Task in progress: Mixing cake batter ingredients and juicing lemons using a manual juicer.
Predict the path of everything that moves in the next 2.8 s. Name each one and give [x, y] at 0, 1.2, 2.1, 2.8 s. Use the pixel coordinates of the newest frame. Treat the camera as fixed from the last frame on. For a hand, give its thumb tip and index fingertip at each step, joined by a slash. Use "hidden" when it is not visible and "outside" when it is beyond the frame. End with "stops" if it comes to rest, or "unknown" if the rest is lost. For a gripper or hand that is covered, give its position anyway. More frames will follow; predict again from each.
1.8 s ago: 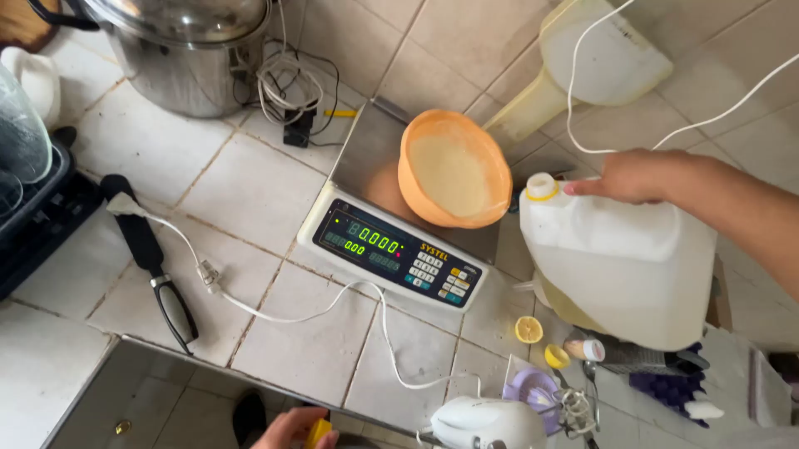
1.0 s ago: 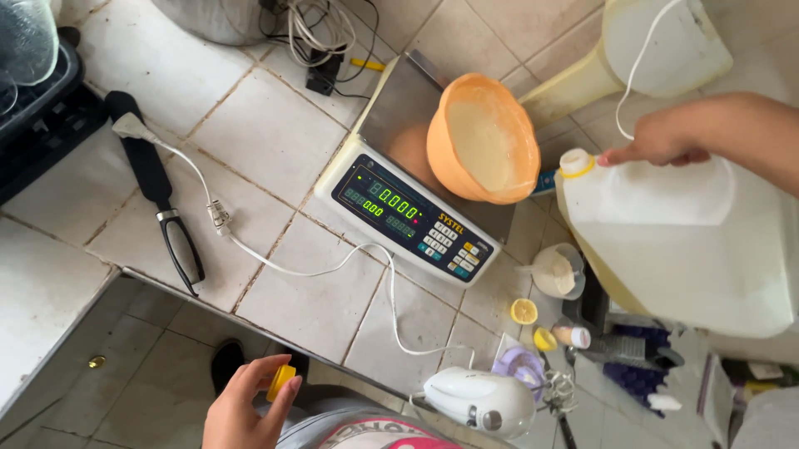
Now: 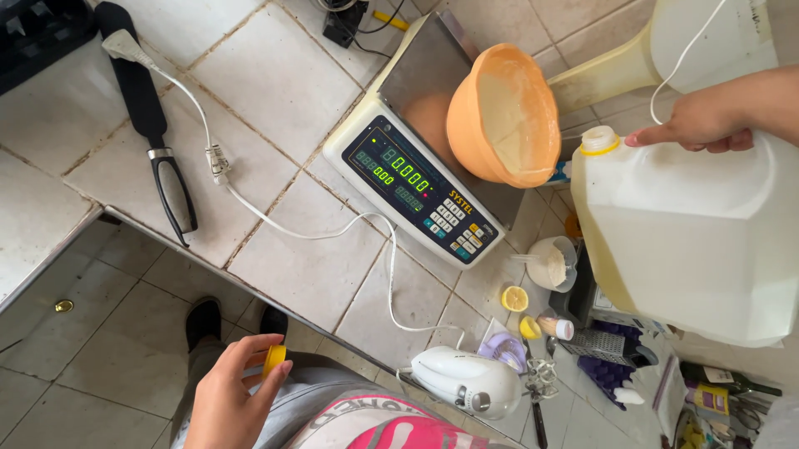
large white plastic oil jug: [687, 237] [668, 233] [675, 235] [678, 213]
right hand: [630, 145]/[704, 126] [616, 142]/[684, 119] [620, 143]/[690, 121] [659, 109]/[742, 103]

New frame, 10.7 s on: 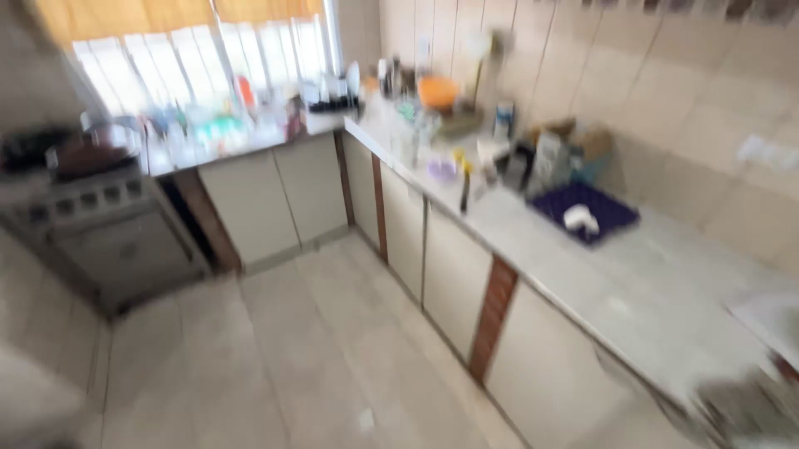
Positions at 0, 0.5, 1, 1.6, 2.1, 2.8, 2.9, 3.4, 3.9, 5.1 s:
white electric hand mixer: [402, 141] [402, 141] [402, 141] [369, 163] [394, 210] [449, 209] [459, 195] [448, 173] [461, 182] [455, 200]
white power cord with plug: hidden hidden hidden [344, 162] [344, 162] [338, 158] [334, 155] [329, 167] [326, 171] [391, 142]

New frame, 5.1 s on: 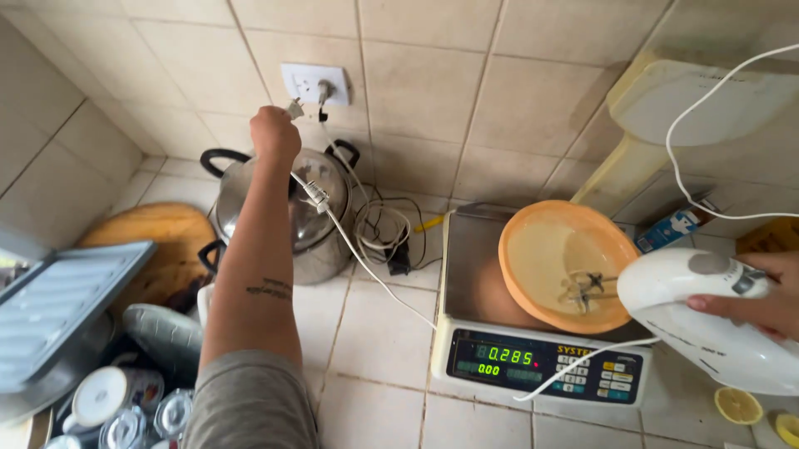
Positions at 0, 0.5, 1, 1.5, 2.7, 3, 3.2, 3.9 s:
white electric hand mixer: [705, 314] [693, 323] [700, 315] [709, 320] [718, 343] [663, 405] outside outside
orange mixing bowl: [568, 266] [568, 266] [568, 266] [568, 266] [553, 281] [481, 348] [415, 444] outside
white power cord with plug: [316, 197] [321, 189] [323, 187] [324, 189] [332, 177] stops
left hand: [285, 116]/[287, 118] [295, 111]/[298, 117] [291, 109]/[294, 118] [295, 110]/[281, 109] [491, 297]/[490, 298] [414, 385]/[417, 384] outside outside
right hand: [692, 301]/[704, 275] [687, 314]/[697, 284] [690, 319]/[704, 289] [699, 317]/[715, 289] [698, 353]/[717, 316] [659, 444]/[672, 388] outside outside

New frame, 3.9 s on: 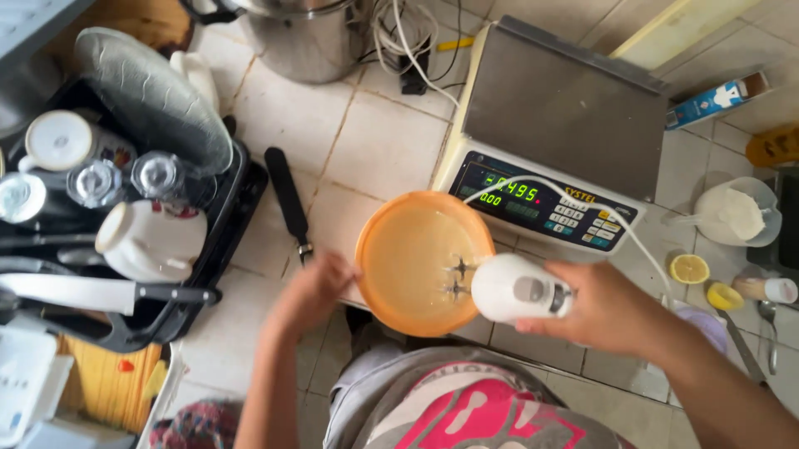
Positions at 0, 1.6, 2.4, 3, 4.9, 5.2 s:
white electric hand mixer: [524, 291] [514, 274] [531, 280] [544, 301] hidden [572, 296]
clear measuring cup of flour: [734, 212] [734, 212] [734, 212] [734, 212] outside [751, 174]
right hand: [517, 332]/[530, 287] [507, 307]/[532, 287] [515, 306]/[534, 243] [532, 343]/[539, 268] [515, 310]/[507, 278] [564, 332]/[570, 270]

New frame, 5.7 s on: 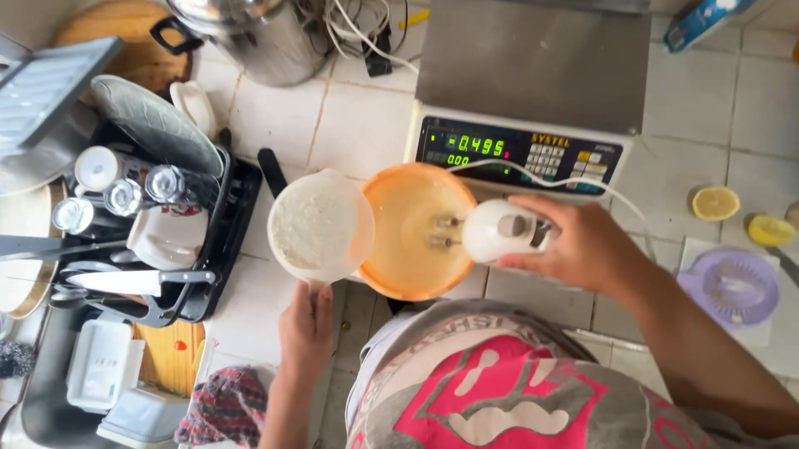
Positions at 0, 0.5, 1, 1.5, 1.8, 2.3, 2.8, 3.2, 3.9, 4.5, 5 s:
white electric hand mixer: [508, 233] [507, 237] [502, 241] [505, 245] [505, 247] [497, 242] [500, 242] [488, 243] [495, 243] [448, 226] [443, 221]
clear measuring cup of flour: [321, 226] [350, 223] [373, 216] [380, 215] [380, 213] [355, 211] [346, 218] [353, 221] [348, 223] [331, 231] [330, 232]
left hand: [327, 291]/[324, 298] [357, 279]/[345, 289] [372, 270]/[360, 276] [374, 270]/[360, 278] [375, 267]/[361, 275] [364, 267]/[352, 276] [360, 274]/[349, 285] [366, 277]/[352, 286] [361, 278]/[349, 287] [349, 285]/[338, 293] [349, 286]/[337, 295]
right hand: [505, 269]/[513, 202] [501, 271]/[514, 203] [492, 274]/[503, 205] [496, 277]/[507, 207] [495, 277]/[505, 207] [489, 274]/[499, 204] [495, 276]/[505, 206] [480, 273]/[489, 204] [489, 274]/[502, 207] [435, 254]/[446, 190] [429, 247]/[442, 182]

